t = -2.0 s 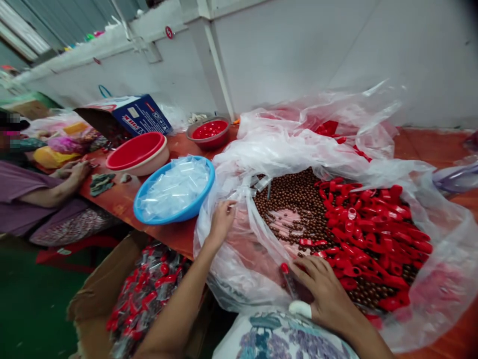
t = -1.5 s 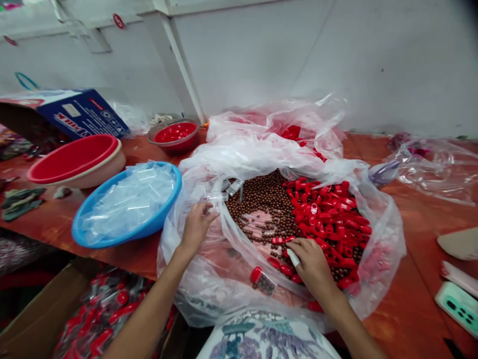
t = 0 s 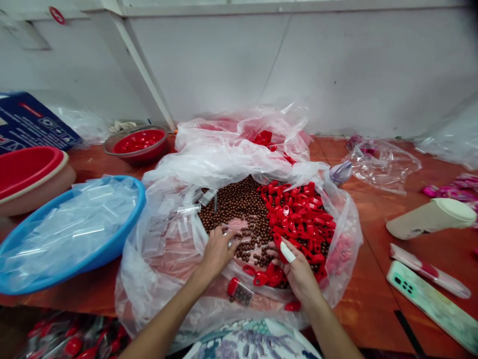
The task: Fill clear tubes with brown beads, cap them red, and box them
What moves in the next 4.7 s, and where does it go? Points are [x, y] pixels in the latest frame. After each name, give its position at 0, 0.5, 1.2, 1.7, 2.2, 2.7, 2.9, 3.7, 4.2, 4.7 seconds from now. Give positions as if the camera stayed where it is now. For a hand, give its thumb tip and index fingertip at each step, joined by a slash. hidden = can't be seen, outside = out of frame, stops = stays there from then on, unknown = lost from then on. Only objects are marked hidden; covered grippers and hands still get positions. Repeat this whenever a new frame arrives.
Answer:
clear plastic tube: [233, 237] [233, 236] [243, 217] [248, 209] [245, 233] [245, 250] [247, 256] [252, 263] [251, 265] [252, 268]
red plastic cap: [279, 243] [279, 247] [269, 250] [273, 245] [273, 238] [267, 240] [263, 244] [261, 255] [257, 253] [258, 261]
left hand: [237, 240]/[239, 232] [233, 239]/[232, 227] [246, 213]/[240, 206] [252, 207]/[244, 200] [248, 240]/[247, 221] [248, 260]/[249, 242] [252, 265]/[253, 244] [259, 271]/[261, 251] [256, 270]/[259, 248] [256, 276]/[262, 255]
right hand: [282, 245]/[278, 237] [283, 247]/[278, 238] [273, 259]/[268, 247] [277, 255]/[274, 241] [275, 244]/[275, 235] [267, 246]/[266, 234] [263, 250]/[262, 237] [269, 254]/[262, 252] [258, 273]/[256, 246] [273, 269]/[257, 254]

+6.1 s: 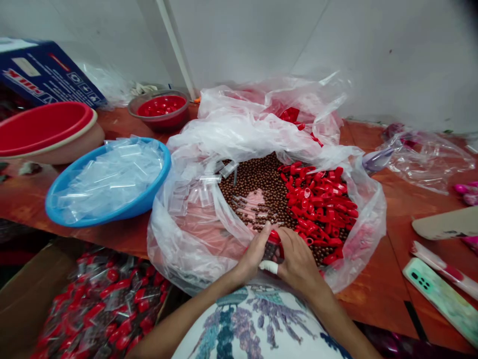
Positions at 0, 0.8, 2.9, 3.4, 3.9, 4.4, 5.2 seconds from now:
clear plastic tube: [270, 251] [266, 253] [237, 257] stops
red plastic cap: [274, 237] [269, 240] [232, 246] stops
clear plastic tube: hidden hidden hidden [240, 182] [254, 199] [259, 207] [253, 196]
right hand: [267, 259]/[274, 230] [267, 260]/[271, 226] [248, 260]/[248, 231] [288, 217]/[284, 215] [294, 226]/[283, 218] [279, 227]/[278, 215] [277, 244]/[271, 230]

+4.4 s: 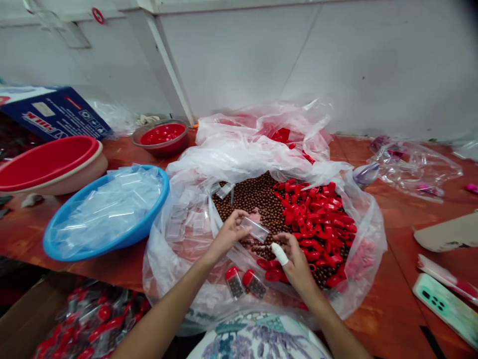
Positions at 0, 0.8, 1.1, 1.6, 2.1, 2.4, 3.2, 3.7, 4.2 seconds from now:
clear plastic tube: [255, 229] [250, 217] [255, 215] [269, 219] [267, 230] [269, 239] [266, 250] [269, 259] [267, 259]
left hand: [252, 229]/[247, 219] [249, 215]/[246, 211] [255, 213]/[254, 209] [273, 219]/[268, 214] [267, 234]/[269, 224] [271, 252]/[270, 237] [272, 255]/[273, 246] [278, 264]/[280, 255] [275, 262]/[278, 251]
right hand: [277, 250]/[275, 237] [276, 269]/[268, 253] [288, 270]/[276, 259] [296, 262]/[285, 250] [307, 244]/[297, 234] [289, 224]/[283, 213] [287, 244]/[282, 233] [283, 248]/[278, 245] [271, 270]/[274, 244]

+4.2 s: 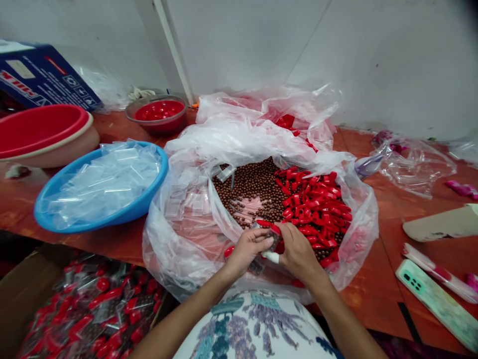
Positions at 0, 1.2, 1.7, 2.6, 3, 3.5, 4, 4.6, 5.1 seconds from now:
clear plastic tube: [266, 239] [265, 253] [263, 252] [240, 265] stops
red plastic cap: [269, 226] [266, 237] [265, 238] [234, 254] stops
clear plastic tube: hidden [226, 172] [226, 172] [225, 172] [232, 186] [243, 208] [250, 210] [281, 212] [281, 214]
clear plastic tube: hidden hidden hidden [254, 232] [264, 226] [256, 225] stops
left hand: [276, 241]/[278, 232] [264, 226]/[275, 225] [266, 229]/[268, 219] [225, 180]/[225, 170] [260, 229]/[271, 222] [241, 206]/[241, 202] [252, 215]/[254, 208] [287, 221]/[288, 216] [282, 223]/[283, 214]
right hand: [270, 249]/[275, 226] [270, 257]/[265, 237] [269, 256]/[269, 231] [250, 276]/[247, 243] [273, 239]/[271, 219] [283, 232]/[274, 226] [300, 226]/[297, 216] [307, 238]/[301, 229] [300, 229]/[294, 223]

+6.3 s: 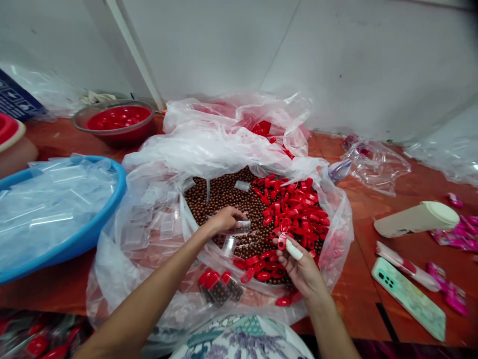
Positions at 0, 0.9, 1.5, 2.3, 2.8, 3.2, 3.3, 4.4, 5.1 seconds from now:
clear plastic tube: [242, 225] [248, 228] [258, 233] [263, 248] [263, 263] [256, 262] [256, 262] [257, 267] [252, 274]
red plastic cap: [282, 240] [281, 242] [283, 241] [282, 242] [276, 245] [269, 256] [267, 258] [267, 264] [255, 258]
left hand: [239, 226]/[247, 221] [246, 229]/[252, 224] [255, 235]/[263, 228] [262, 254]/[264, 238] [263, 270]/[265, 252] [259, 269]/[262, 251] [258, 270]/[261, 251] [252, 253]/[262, 253] [250, 249]/[261, 244]
right hand: [287, 245]/[281, 236] [282, 247]/[281, 236] [285, 244]/[285, 234] [288, 245]/[287, 232] [279, 253]/[286, 245] [267, 270]/[266, 248] [264, 278]/[265, 246] [258, 275]/[264, 249] [265, 270]/[267, 251]

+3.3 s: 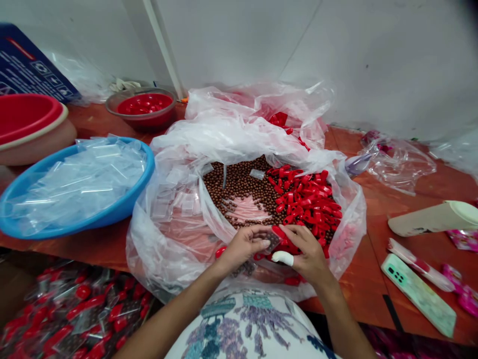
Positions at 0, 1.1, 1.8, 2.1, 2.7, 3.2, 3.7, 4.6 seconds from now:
clear plastic tube: [270, 239] [271, 243] [265, 250] [265, 252] [245, 259] [220, 272] stops
red plastic cap: [281, 236] [281, 241] [269, 237] [270, 239] [248, 244] [225, 260] stops
clear plastic tube: [258, 174] [258, 174] [258, 174] [258, 174] [258, 174] [257, 176] [245, 198] [268, 202]
left hand: [273, 244]/[275, 230] [268, 229]/[276, 232] [265, 227]/[275, 225] [261, 225]/[280, 238] [249, 208]/[256, 208] [258, 179]/[262, 175] [242, 200]/[251, 196] [270, 207]/[274, 196]
right hand: [277, 253]/[279, 226] [271, 252]/[278, 228] [278, 247]/[280, 232] [264, 260]/[271, 230] [245, 273]/[248, 237] [264, 246]/[255, 237] [278, 245]/[268, 235] [291, 234]/[282, 223]

